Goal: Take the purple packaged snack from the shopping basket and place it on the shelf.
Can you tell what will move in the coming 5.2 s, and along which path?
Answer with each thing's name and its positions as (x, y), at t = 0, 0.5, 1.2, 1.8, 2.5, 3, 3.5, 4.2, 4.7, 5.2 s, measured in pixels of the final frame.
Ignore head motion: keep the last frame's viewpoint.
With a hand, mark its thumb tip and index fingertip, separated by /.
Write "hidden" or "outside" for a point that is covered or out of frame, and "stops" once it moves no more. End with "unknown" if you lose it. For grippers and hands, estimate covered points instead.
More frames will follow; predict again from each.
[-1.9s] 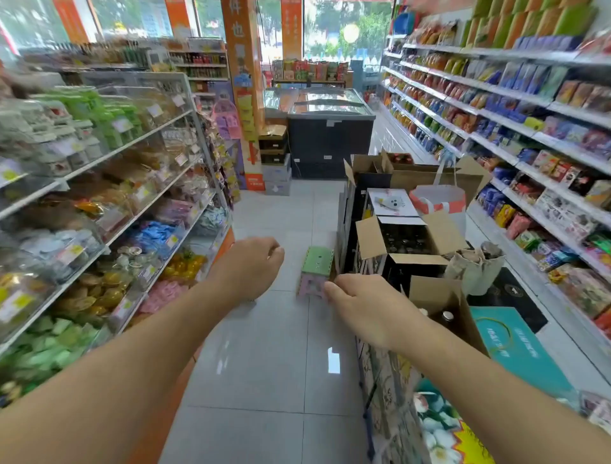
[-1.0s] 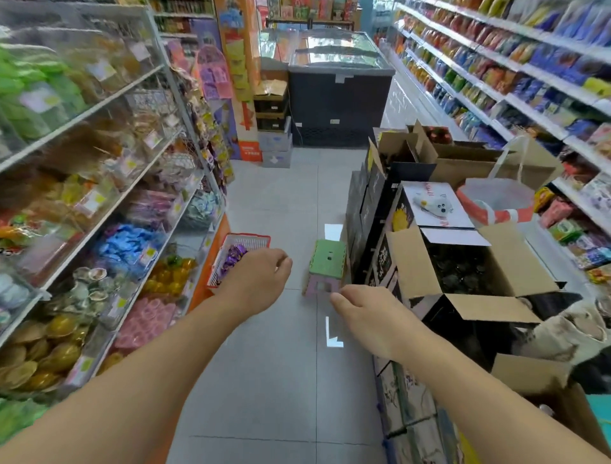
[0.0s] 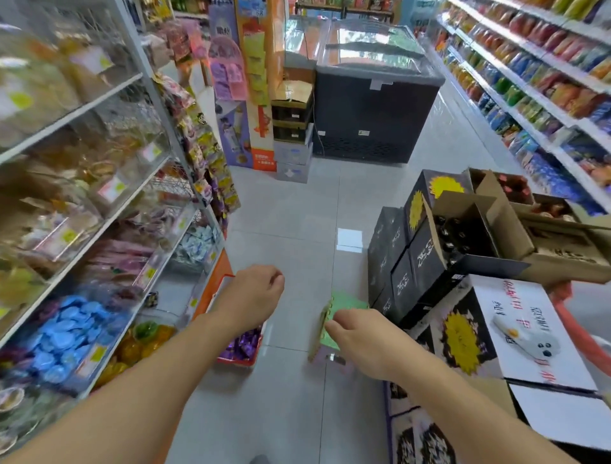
purple and yellow wrapped snack: hidden hidden hidden hidden hidden hidden hidden (221, 324) (216, 317) (216, 289)
left hand: (278, 275)/(280, 286) (282, 211)/(283, 222) (251, 169)/(255, 177) (213, 184)/(216, 183) (230, 277)/(230, 282) (231, 314)/(227, 319) (244, 304)/(241, 306) (226, 323)/(216, 332) (222, 318)/(214, 319) (224, 290)/(210, 285)
right hand: (330, 319)/(347, 342) (327, 224)/(340, 235) (279, 163)/(288, 181) (209, 169)/(225, 177) (230, 275)/(238, 272) (233, 309)/(234, 306) (243, 290)/(246, 287) (233, 317)/(216, 321) (221, 312)/(215, 317) (221, 287)/(210, 286)

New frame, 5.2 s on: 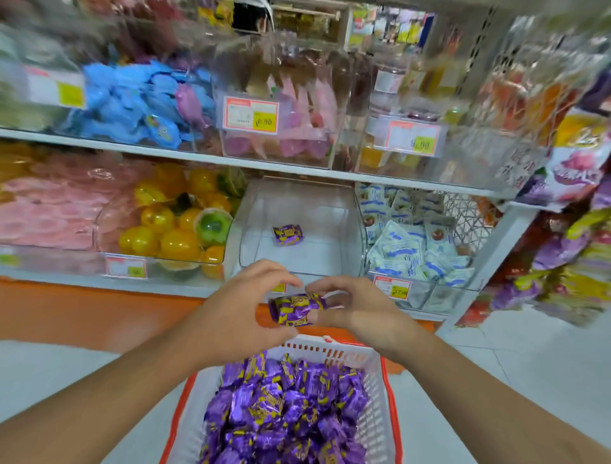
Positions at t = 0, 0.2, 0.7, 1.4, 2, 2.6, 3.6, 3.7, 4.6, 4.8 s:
purple and yellow wrapped snack: (288, 233) (288, 233) (288, 233) (288, 233) (308, 250) (304, 249) (308, 235) (307, 233) (303, 226) (304, 225)
purple and yellow wrapped snack: (297, 308) (301, 292) (302, 264) (299, 269) (295, 238) (277, 230) (278, 231) (277, 229) (275, 225) (277, 223)
left hand: (297, 331)/(302, 286) (300, 314)/(298, 271) (312, 280)/(295, 258) (294, 263)/(282, 270) (285, 244)/(288, 239) (282, 249)/(285, 236) (295, 246)/(285, 223) (294, 249)/(283, 221) (293, 249)/(287, 223) (295, 241)/(290, 223)
right hand: (304, 320)/(306, 294) (312, 318)/(313, 280) (308, 261)/(317, 249) (297, 282)/(309, 262) (311, 249)/(314, 239) (306, 241)/(312, 232) (298, 238)/(303, 234) (299, 234)/(303, 230) (293, 222)/(295, 220) (292, 219)/(296, 218)

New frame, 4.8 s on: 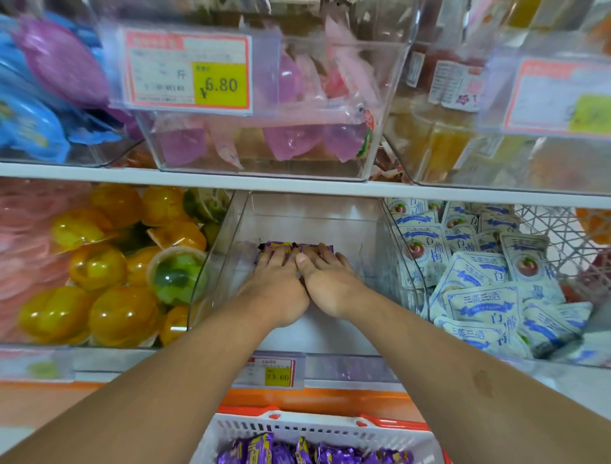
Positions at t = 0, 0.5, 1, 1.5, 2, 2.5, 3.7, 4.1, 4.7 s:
purple and yellow wrapped snack: hidden hidden outside outside (329, 413) (334, 363) (344, 258) (350, 257) (350, 260)
left hand: (304, 280)/(295, 250) outside/(281, 428) outside outside (312, 420)/(321, 443) (339, 400)/(320, 331) (348, 266)/(340, 254) (365, 280)/(364, 255) (363, 281)/(362, 253)
right hand: (298, 250)/(302, 244) (329, 456)/(323, 410) outside outside outside/(315, 369) (358, 346)/(384, 378) (388, 280)/(390, 229) (389, 281)/(392, 228) (385, 287)/(391, 236)

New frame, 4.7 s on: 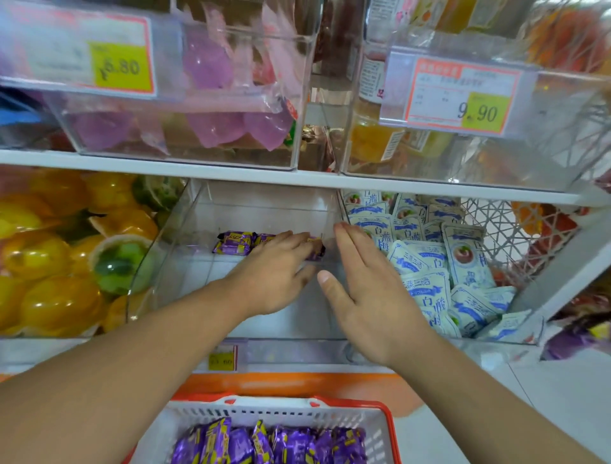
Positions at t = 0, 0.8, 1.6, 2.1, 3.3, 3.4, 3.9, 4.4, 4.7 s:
purple and yellow wrapped snack: hidden outside outside (280, 379) (245, 272) (238, 269) (232, 259) stops
left hand: (313, 268)/(317, 241) outside/(125, 446) (169, 437)/(161, 435) (254, 448)/(249, 390) (180, 286)/(170, 227) (177, 285)/(167, 226) (183, 289)/(174, 228) (177, 293)/(170, 231) (160, 378)/(162, 319)
right hand: (323, 272)/(337, 223) outside outside (241, 371)/(286, 375) (235, 286)/(241, 265) (230, 279)/(235, 258) (230, 269)/(241, 246) (228, 272)/(238, 250) (208, 345)/(224, 316)

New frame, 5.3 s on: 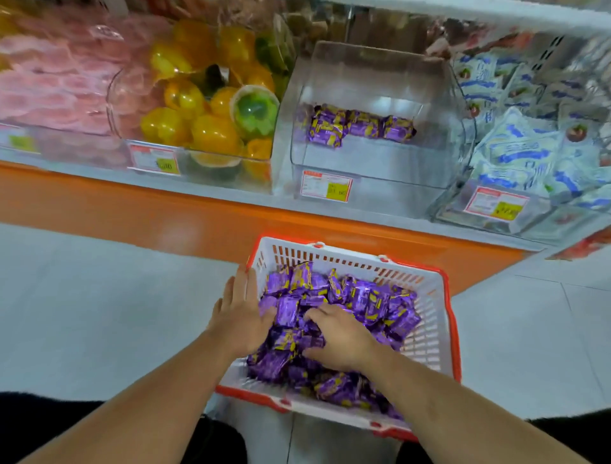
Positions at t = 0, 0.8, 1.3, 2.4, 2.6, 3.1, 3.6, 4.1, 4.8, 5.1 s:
purple and yellow wrapped snack: hidden (324, 282) (379, 193) (374, 138) (368, 139) (365, 149) (362, 147) (369, 141) (364, 142) (364, 142)
left hand: (274, 303)/(249, 267) (296, 263)/(278, 250) (369, 172)/(376, 142) (386, 139)/(385, 102) (374, 141)/(375, 112) (365, 148)/(385, 131) (379, 156)/(381, 132) (391, 136)/(386, 112) (272, 278)/(255, 250) (286, 299)/(259, 263)
right hand: (302, 351)/(307, 314) (311, 293)/(311, 265) (389, 206)/(386, 165) (448, 118)/(454, 82) (439, 119)/(457, 82) (443, 116)/(458, 78) (443, 114)/(457, 75) (442, 119)/(457, 78) (312, 301)/(309, 267) (291, 287)/(298, 260)

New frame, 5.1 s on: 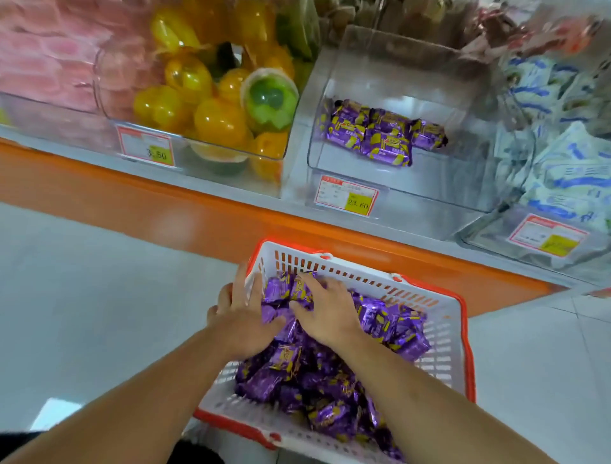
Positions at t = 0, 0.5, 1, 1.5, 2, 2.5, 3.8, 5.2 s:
purple and yellow wrapped snack: (304, 290) (308, 293) (397, 256) (457, 194) (448, 143) (436, 148) (452, 148) (452, 148)
left hand: (286, 315)/(259, 271) (291, 315)/(264, 277) (344, 235)/(365, 210) (464, 228)/(469, 171) (450, 161)/(442, 136) (436, 160)/(440, 137) (388, 228)/(393, 206) (342, 237)/(361, 221)
right hand: (292, 301)/(301, 271) (302, 302)/(297, 281) (402, 272)/(404, 229) (462, 198)/(464, 173) (536, 142)/(531, 117) (528, 141)/(550, 93) (488, 202)/(483, 184) (388, 266)/(387, 247)

